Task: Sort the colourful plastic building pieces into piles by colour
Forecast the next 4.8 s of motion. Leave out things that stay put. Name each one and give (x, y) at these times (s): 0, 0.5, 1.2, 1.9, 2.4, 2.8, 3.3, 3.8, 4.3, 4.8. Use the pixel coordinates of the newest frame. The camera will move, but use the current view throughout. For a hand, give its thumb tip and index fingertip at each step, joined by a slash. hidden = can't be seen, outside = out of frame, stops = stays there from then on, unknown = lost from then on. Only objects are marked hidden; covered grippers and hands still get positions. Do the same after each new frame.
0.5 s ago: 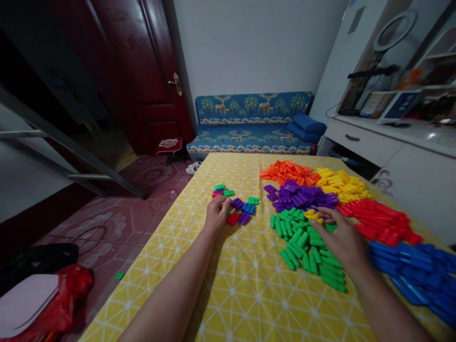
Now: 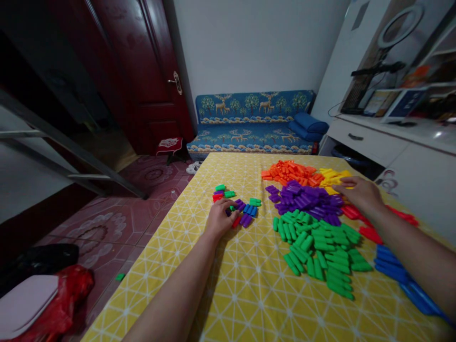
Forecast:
red building piece: (236, 222) (236, 222) (236, 222) (236, 222) (236, 222) (236, 222) (236, 222) (235, 229) (255, 219) (255, 217)
red building piece: (217, 198) (217, 198) (217, 198) (217, 198) (217, 198) (217, 198) (220, 201) (222, 200) (241, 216) (241, 214)
blue building piece: (250, 211) (250, 211) (248, 215) (246, 220) stops
purple building piece: (246, 220) (246, 220) (243, 224) (248, 245) stops
purple building piece: (240, 205) (240, 205) (240, 205) (233, 211) (230, 205) (244, 215) (251, 212) (255, 211) stops
narrow green building piece: (232, 208) (232, 207) (232, 221) stops
left hand: (239, 211)/(239, 205) (238, 209)/(240, 204) (231, 204)/(235, 204) (237, 216)/(239, 207) (231, 202)/(234, 198) (239, 208)/(242, 197) (221, 203)/(224, 198) (216, 193)/(223, 199) (238, 207)/(235, 220) (233, 201)/(237, 211)

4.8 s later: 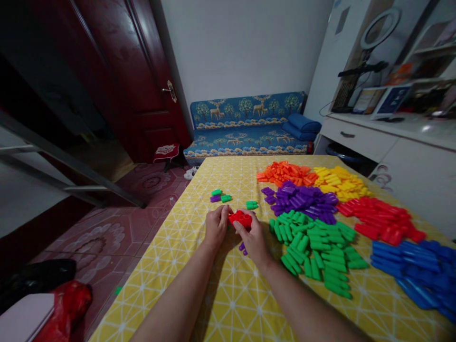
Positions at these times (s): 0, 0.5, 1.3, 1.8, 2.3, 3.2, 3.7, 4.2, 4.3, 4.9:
red building piece: (244, 221) (303, 199) (379, 206) hidden hidden hidden hidden hidden hidden hidden
red building piece: (236, 218) (292, 195) (368, 203) hidden hidden hidden hidden hidden hidden hidden
purple building piece: (250, 215) (250, 215) (250, 215) (250, 215) (247, 213) (265, 193) hidden hidden hidden hidden
green building piece: (252, 204) (252, 204) (252, 204) (252, 204) (252, 204) (252, 204) (252, 204) (252, 204) (252, 204) (254, 219)
green building piece: (226, 198) (226, 198) (226, 198) (226, 198) (226, 198) (226, 198) (226, 198) (227, 197) (227, 195) (252, 206)
left hand: (228, 206)/(232, 215) (232, 209)/(234, 220) (233, 209)/(235, 220) (232, 207)/(234, 217) (228, 206)/(230, 212) (225, 204)/(227, 204) (211, 204)/(208, 196) (229, 201)/(230, 195) (229, 199)/(229, 194) (252, 212)/(257, 207)
right hand: (235, 220)/(238, 211) (291, 198)/(296, 191) (369, 206)/(378, 198) (341, 202)/(349, 188) (256, 233)/(241, 214) (254, 210)/(251, 199) (232, 226)/(241, 206) (244, 217)/(250, 204) (244, 217)/(250, 204) (252, 221)/(259, 200)

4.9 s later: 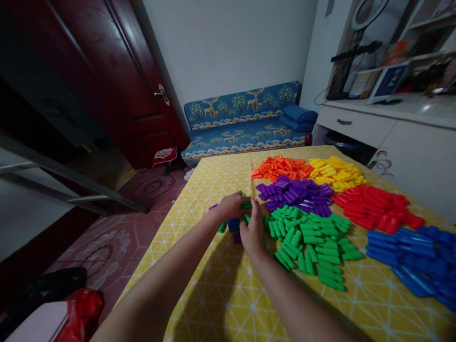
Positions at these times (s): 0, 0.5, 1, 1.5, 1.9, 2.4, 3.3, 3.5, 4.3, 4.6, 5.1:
blue building piece: (234, 225) (234, 225) (234, 225) (234, 225) (234, 225) (234, 225) (234, 225) (234, 225) (222, 205) (223, 211) (222, 212)
purple building piece: (237, 237) (237, 237) (237, 237) (237, 237) (237, 237) (237, 237) (237, 237) (237, 237) (237, 237) (227, 213) (277, 184)
green building piece: (247, 218) (246, 221) (243, 225) (244, 228) (244, 228) (244, 228) (250, 234) hidden hidden hidden hidden
green building piece: (246, 204) (242, 209) (243, 212) (245, 208) (238, 216) (254, 212) hidden hidden hidden hidden hidden
green building piece: hidden (230, 210) (224, 227) (229, 220) (232, 204) (244, 215) hidden hidden hidden hidden hidden
left hand: (246, 210)/(252, 205) (240, 207)/(240, 206) (232, 227)/(236, 225) (236, 222)/(238, 214) (234, 205)/(227, 194) (240, 207)/(244, 204) (247, 217)/(253, 211) (226, 210)/(224, 196) (221, 204)/(222, 205) (219, 204)/(221, 207) (232, 213)/(223, 206)
right hand: (246, 219)/(251, 198) (243, 214)/(243, 198) (245, 214)/(246, 208) (248, 210)/(251, 207) (245, 211)/(244, 210) (259, 206)/(254, 205) (261, 230)/(254, 221) (246, 238)/(237, 231) (239, 224)/(230, 214) (234, 216)/(230, 213) (278, 187)/(280, 180)

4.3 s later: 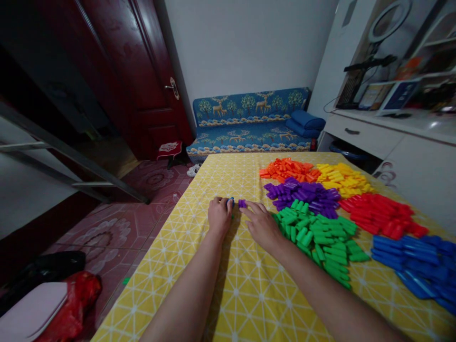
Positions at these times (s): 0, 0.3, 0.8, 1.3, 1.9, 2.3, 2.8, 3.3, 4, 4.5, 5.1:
blue building piece: (232, 200) (233, 206) (232, 207) (241, 206) (251, 212) (250, 212) (235, 232) stops
purple building piece: (242, 203) (239, 208) (288, 185) hidden hidden hidden hidden hidden hidden hidden hidden
purple building piece: hidden hidden hidden hidden (223, 207) (224, 205) (224, 204) (225, 204) (228, 205) (239, 212) (250, 208)
narrow green building piece: (235, 223) (235, 223) (235, 223) (235, 223) (235, 223) (235, 223) (235, 223) (235, 223) (242, 223) (243, 220) (255, 214)
left hand: (231, 200)/(230, 201) (228, 200)/(229, 203) (240, 209)/(232, 202) (250, 214)/(244, 199) (213, 194)/(231, 193) (204, 198)/(220, 189) (200, 199)/(219, 189) (201, 198)/(220, 188) (204, 196)/(223, 187) (215, 194)/(240, 189) (218, 194)/(243, 191)
right hand: (249, 220)/(239, 210) (243, 212)/(238, 209) (287, 188)/(289, 182) (252, 221)/(245, 201) (255, 213)/(252, 213) (253, 214)/(252, 207) (239, 230)/(233, 225) (232, 232)/(236, 231) (246, 224)/(242, 225) (241, 222)/(238, 202) (250, 214)/(250, 208)

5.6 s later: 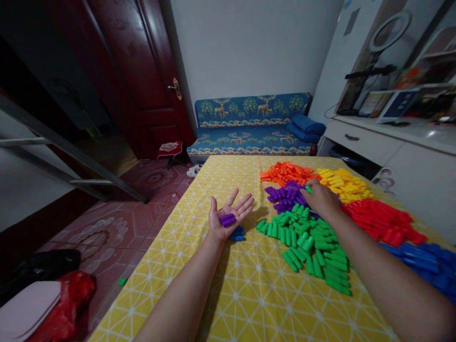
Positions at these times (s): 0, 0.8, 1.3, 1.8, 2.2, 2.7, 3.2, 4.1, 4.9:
blue building piece: (237, 233) (237, 233) (237, 233) (241, 237) (243, 230) (236, 213) (264, 214) (255, 208) (278, 226)
narrow green building piece: (309, 189) (236, 224) (296, 216) (317, 214) (336, 213) (291, 223) (279, 229) hidden hidden
left hand: (214, 194)/(239, 190) (214, 194)/(242, 193) (223, 194)/(235, 191) (253, 221)/(249, 224) (249, 212)/(240, 225) (233, 196)/(238, 207) (246, 203)/(257, 199) (246, 202)/(257, 216) (261, 213)/(266, 216)
right hand: (303, 189)/(308, 186) (229, 227)/(228, 211) (282, 215)/(285, 208) (342, 206)/(336, 207) (338, 206)/(330, 201) (293, 218)/(283, 209) (280, 225)/(272, 214) (292, 224)/(285, 211) (277, 230)/(274, 220)

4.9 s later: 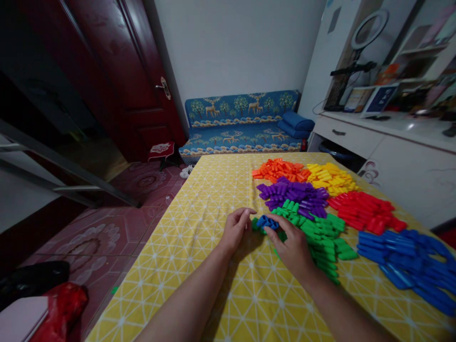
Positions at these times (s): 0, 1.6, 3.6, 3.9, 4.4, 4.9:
pile of blue pieces: (405, 260) (391, 261) (285, 250) (287, 258) (288, 259) (287, 264)
pile of green pieces: (313, 236) (313, 236) (259, 238) (257, 246) (252, 267) (252, 269)
pile of red pieces: (365, 211) (365, 211) (339, 219) (291, 224) (245, 225) (264, 234)
pile of purple pieces: (294, 195) (294, 195) (294, 195) (275, 184) (268, 180) (268, 180)
left hand: (251, 211)/(257, 214) (261, 219)/(260, 210) (256, 216)/(253, 203) (256, 216)/(251, 198) (226, 205)/(233, 196) (233, 205)/(239, 203)
right hand: (267, 227)/(264, 217) (413, 253)/(405, 242) (352, 206)/(344, 199) (288, 202)/(282, 193) (246, 217)/(242, 201) unknown

